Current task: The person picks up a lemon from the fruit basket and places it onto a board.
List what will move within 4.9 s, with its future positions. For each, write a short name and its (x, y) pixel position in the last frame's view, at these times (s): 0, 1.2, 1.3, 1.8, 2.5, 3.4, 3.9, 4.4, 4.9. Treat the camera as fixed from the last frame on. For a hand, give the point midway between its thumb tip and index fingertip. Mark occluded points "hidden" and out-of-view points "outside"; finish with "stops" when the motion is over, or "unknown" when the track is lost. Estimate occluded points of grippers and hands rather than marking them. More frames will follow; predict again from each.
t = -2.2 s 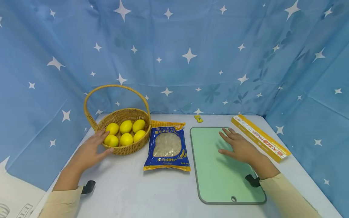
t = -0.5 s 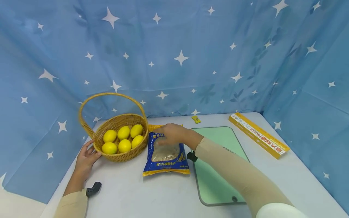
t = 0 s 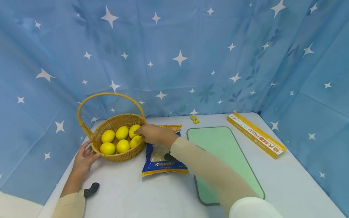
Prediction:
right hand: (139, 137) (131, 143) (131, 142) (131, 144) (135, 144) (131, 142) (133, 138) (132, 143) (132, 143)

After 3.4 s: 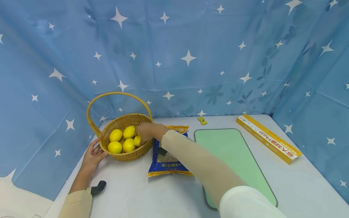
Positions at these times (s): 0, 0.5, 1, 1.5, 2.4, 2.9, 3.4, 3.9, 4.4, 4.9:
yellow lemon: (139, 140) (139, 140) (139, 140) (138, 142) (138, 139) (140, 136) (147, 137) (156, 134) (169, 132) (178, 131)
right hand: (138, 141) (140, 138) (139, 142) (139, 143) (136, 139) (140, 137) (148, 137) (157, 136) (169, 134) (180, 133)

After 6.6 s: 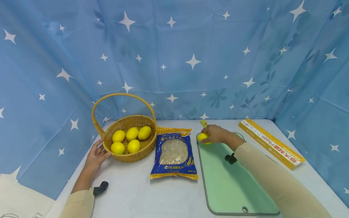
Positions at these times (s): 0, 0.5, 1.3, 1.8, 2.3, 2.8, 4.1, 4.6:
right hand: (204, 139) (206, 139) (208, 138) (207, 138) (208, 138) (209, 138) (188, 138) (175, 140)

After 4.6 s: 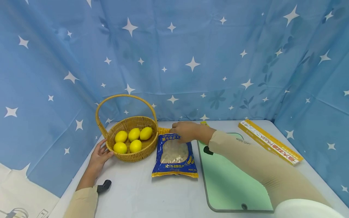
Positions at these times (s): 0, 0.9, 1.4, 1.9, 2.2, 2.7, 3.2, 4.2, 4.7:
right hand: (175, 139) (158, 143) (149, 143) (144, 143) (141, 142) (136, 142) (130, 146) (134, 145) (134, 145)

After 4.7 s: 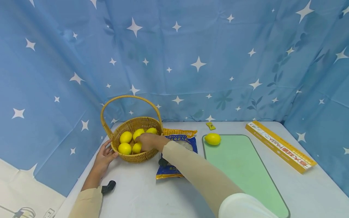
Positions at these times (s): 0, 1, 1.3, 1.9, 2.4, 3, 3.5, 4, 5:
yellow lemon: (138, 148) (143, 143) (146, 140) (153, 137) (161, 137) (171, 136) (181, 134) (192, 132) (212, 127)
right hand: (139, 146) (145, 143) (148, 141) (154, 138) (162, 139) (171, 138) (182, 136) (194, 133) (214, 129)

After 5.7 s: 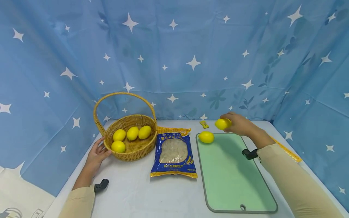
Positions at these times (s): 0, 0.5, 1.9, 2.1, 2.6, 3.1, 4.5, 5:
yellow lemon: (222, 124) (229, 126) (228, 135) (228, 135) (228, 135) (227, 137) (227, 137) hidden
right hand: (225, 124) (232, 127) (231, 136) (231, 136) (231, 136) (230, 135) (202, 136) (187, 137)

